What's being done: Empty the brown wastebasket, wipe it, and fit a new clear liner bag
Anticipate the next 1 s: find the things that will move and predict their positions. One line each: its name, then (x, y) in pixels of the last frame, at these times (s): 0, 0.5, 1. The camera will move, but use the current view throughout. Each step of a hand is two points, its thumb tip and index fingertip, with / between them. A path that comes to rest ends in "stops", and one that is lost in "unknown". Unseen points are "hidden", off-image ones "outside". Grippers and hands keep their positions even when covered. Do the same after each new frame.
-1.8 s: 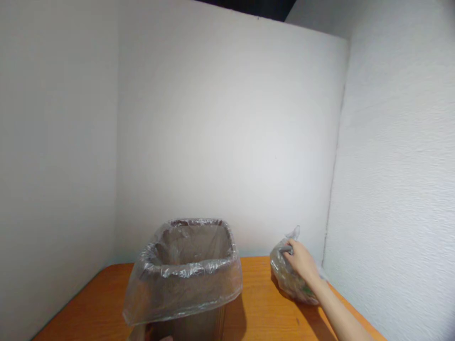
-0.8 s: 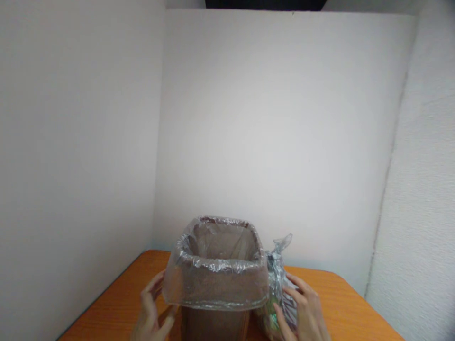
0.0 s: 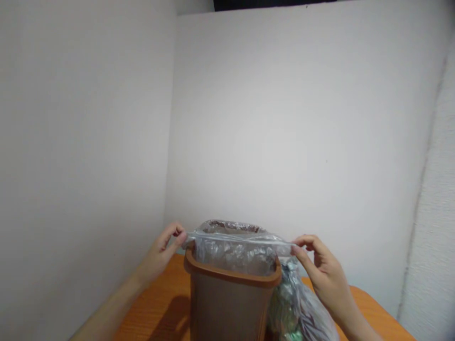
left hand: (186, 234)/(184, 242) (206, 213)/(201, 216) unknown
right hand: (295, 248)/(294, 247) (259, 216)/(263, 220) (250, 231)/(250, 235)

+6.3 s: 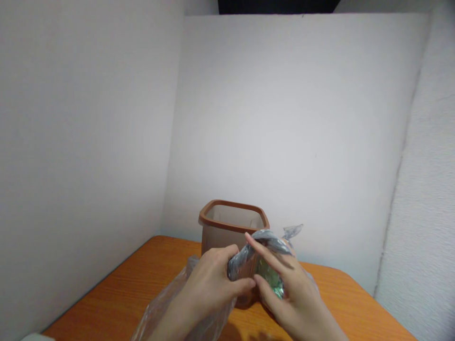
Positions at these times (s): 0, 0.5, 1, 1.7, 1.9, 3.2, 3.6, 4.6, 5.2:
empty clear liner bag: (217, 289) (231, 279) (232, 272) (231, 263) (238, 257) (259, 299) (275, 302) (279, 289) (152, 208)
left hand: (249, 284)/(245, 274) (236, 293)/(235, 281) (244, 288)/(237, 277) (229, 271)/(229, 267) (242, 283)/(233, 266) unknown
right hand: (263, 272)/(249, 238) (275, 260)/(273, 275) (273, 265)/(264, 231) (297, 273)/(266, 276) (275, 265)/(265, 231) (257, 303)/(243, 281) (282, 238)/(276, 253) (304, 234)/(304, 263) (341, 239)/(327, 230)

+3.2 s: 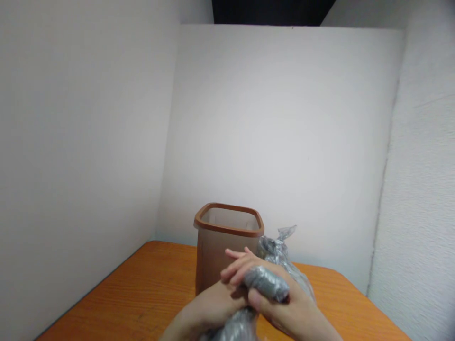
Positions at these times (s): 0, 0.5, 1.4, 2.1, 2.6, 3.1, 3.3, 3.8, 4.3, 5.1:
brown wastebasket: (226, 246) (226, 246) (226, 246) (226, 246) (226, 246) (226, 246) (226, 246) (235, 228) (233, 229) (237, 247)
empty clear liner bag: (252, 298) (269, 302) (273, 290) (143, 216) (149, 271) (155, 198) stops
clear bag filled with trash: (286, 268) (286, 268) (286, 268) (286, 268) (286, 268) (286, 268) (284, 262) (277, 247) (286, 194) (215, 143)
right hand: (251, 304)/(238, 282) (276, 239)/(270, 254) (297, 235)/(297, 263) (331, 238)/(318, 230) (376, 244)/(371, 242) (276, 251)/(278, 236) (274, 256)/(273, 248) (282, 258)/(279, 249) (319, 208)/(317, 202) (254, 171)/(251, 169)

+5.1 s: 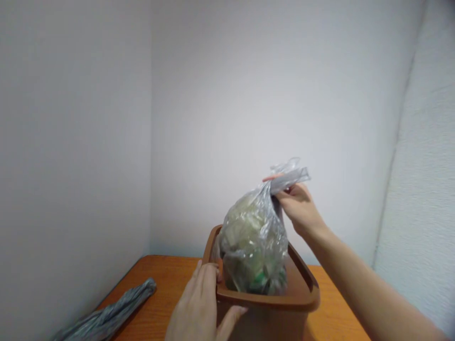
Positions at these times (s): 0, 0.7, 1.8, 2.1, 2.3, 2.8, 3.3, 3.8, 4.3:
clear bag filled with trash: (255, 242) (263, 282) (267, 290) (268, 287) (267, 289) (261, 288) (262, 278) stops
left hand: (236, 302)/(223, 277) (252, 250)/(251, 252) (252, 254)/(247, 249) (267, 265)/(261, 264) (260, 258)/(254, 260) (250, 257)/(253, 242) (224, 224)/(225, 231) (231, 240)/(245, 230) (223, 252)/(226, 259)
right hand: (270, 189)/(265, 184) (266, 263)/(251, 236) (280, 250)/(285, 255) (285, 266)/(276, 255) (274, 264)/(274, 265) (274, 272)/(273, 262) (294, 247)/(295, 257) (306, 268)/(296, 267) (317, 261)/(306, 257)

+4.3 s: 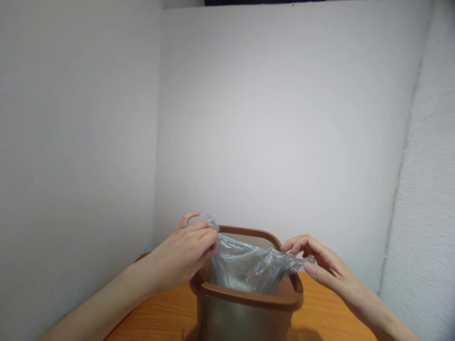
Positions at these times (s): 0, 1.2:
clear bag filled with trash: (245, 271) (241, 283)
left hand: (213, 248)/(215, 255) (173, 280)/(187, 268)

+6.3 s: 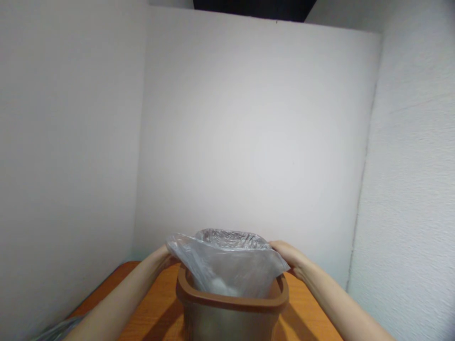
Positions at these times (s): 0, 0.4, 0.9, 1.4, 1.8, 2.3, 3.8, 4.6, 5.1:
right hand: (259, 242)/(259, 251) (259, 237)/(261, 242) (283, 228)/(282, 235) (282, 250)/(289, 270) (302, 259)/(301, 271) (297, 283)/(279, 254) (240, 238)/(241, 237) (240, 221)/(237, 227) (234, 238)/(232, 239)

